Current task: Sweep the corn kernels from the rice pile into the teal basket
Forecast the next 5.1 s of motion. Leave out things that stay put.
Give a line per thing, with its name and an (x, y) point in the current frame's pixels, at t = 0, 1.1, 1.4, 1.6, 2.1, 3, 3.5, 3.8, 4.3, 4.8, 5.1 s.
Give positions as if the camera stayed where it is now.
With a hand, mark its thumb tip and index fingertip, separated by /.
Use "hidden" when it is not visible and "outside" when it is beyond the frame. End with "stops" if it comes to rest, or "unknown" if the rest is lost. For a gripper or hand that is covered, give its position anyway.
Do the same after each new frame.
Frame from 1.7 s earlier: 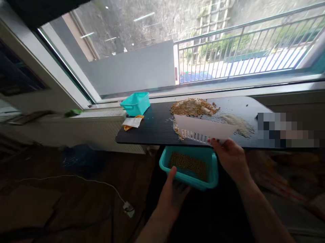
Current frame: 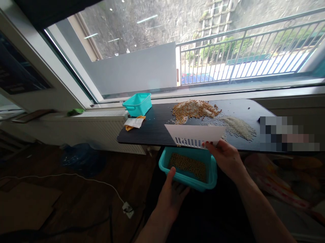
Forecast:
white slotted plastic scraper: (195, 136) (204, 126) (206, 126) (203, 128) (204, 130) (204, 131) (201, 130) (202, 132) (205, 131) (232, 129) (221, 128)
right hand: (204, 142)/(203, 140) (212, 134)/(213, 138) (214, 135)/(214, 137) (212, 135)/(213, 138) (213, 139)/(214, 139) (213, 139)/(212, 140) (211, 137)/(210, 138) (211, 140)/(210, 140) (210, 142)/(211, 143) (233, 139)/(237, 142) (225, 135)/(228, 139)

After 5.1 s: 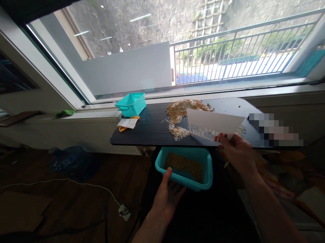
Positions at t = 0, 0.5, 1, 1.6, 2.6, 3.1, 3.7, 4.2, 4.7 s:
teal basket with corn kernels: (184, 168) (185, 167) (184, 167) (181, 166) (175, 164) stops
white slotted plastic scraper: (213, 126) (208, 129) (201, 126) (190, 124) (177, 128) (193, 124) (186, 126) (189, 127) (186, 130)
left hand: (170, 167)/(177, 168) (170, 167)/(177, 168) (169, 167)/(176, 168) (166, 165)/(173, 167) (160, 164)/(168, 166) stops
right hand: (216, 133)/(219, 137) (213, 138)/(214, 139) (207, 134)/(208, 136) (196, 131)/(197, 133) (186, 134)/(187, 137) (201, 131)/(202, 133) (196, 132)/(195, 134) (198, 133)/(197, 135) (195, 136)/(197, 139)

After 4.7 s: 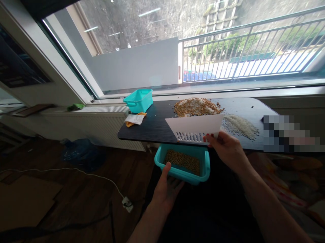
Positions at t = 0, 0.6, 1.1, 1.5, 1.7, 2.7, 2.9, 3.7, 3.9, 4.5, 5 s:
teal basket with corn kernels: (183, 163) (185, 164) (188, 166) (190, 166) (191, 167) (192, 168) (192, 167) (192, 167) (192, 167) (188, 166) (184, 163)
white slotted plastic scraper: (195, 129) (214, 120) (211, 123) (209, 126) (214, 125) (212, 128) (213, 129) (215, 130) (213, 131) (208, 128) (200, 131)
left hand: (168, 161)/(175, 164) (170, 163)/(176, 165) (173, 165)/(179, 166) (175, 166)/(181, 167) (176, 166)/(182, 167) (177, 166)/(183, 167) (177, 165)/(183, 167) (176, 164)/(182, 166) (176, 164)/(182, 166) (173, 164)/(179, 166) (170, 162)/(177, 164)
right hand: (205, 136)/(206, 139) (220, 130)/(220, 131) (216, 131)/(216, 132) (215, 134)/(216, 136) (220, 135)/(220, 136) (219, 136)/(219, 138) (220, 137)/(220, 138) (223, 138)/(222, 139) (222, 138)/(221, 139) (215, 136)/(215, 138) (208, 137)/(207, 137)

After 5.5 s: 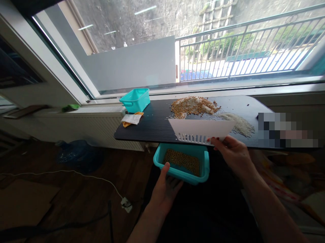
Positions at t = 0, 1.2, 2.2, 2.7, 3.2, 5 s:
white slotted plastic scraper: (201, 131) (205, 129) (212, 133) (210, 123) (207, 125) hidden
right hand: (209, 138)/(208, 138) (214, 136)/(214, 136) (212, 143)/(214, 146) (208, 135)/(212, 140) (205, 136)/(208, 142) unknown

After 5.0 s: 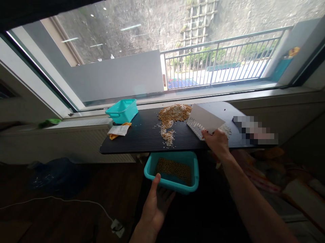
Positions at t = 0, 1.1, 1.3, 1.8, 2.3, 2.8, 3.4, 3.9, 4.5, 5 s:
white slotted plastic scraper: hidden (224, 99) (210, 113) (181, 135) (198, 126) (197, 126) (194, 130) (193, 134) (184, 137) (199, 128)

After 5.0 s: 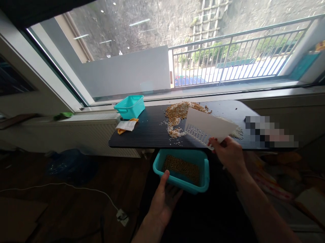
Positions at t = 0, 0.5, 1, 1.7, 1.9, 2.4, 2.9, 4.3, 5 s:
teal basket with corn kernels: (182, 171) (180, 170) (179, 170) (178, 169) (176, 169) (175, 167) (175, 167) (182, 171) (177, 169)
white slotted plastic scraper: (208, 128) (198, 127) (190, 128) (193, 131) (189, 130) (183, 131) (199, 129) (203, 132) (190, 126)
left hand: (167, 170)/(172, 171) (165, 169)/(171, 170) (164, 169)/(170, 170) (163, 169)/(170, 170) (162, 168)/(169, 170) (160, 167)/(166, 169) (159, 167)/(166, 168) (166, 168)/(174, 170) (163, 168)/(169, 169)
right hand: (209, 138)/(211, 141) (202, 136)/(204, 139) (197, 137)/(199, 139) (199, 141)/(202, 143) (196, 138)/(198, 140) (190, 138)/(192, 142) (197, 140)/(199, 143) (207, 143)/(210, 147) (198, 135)/(200, 139)

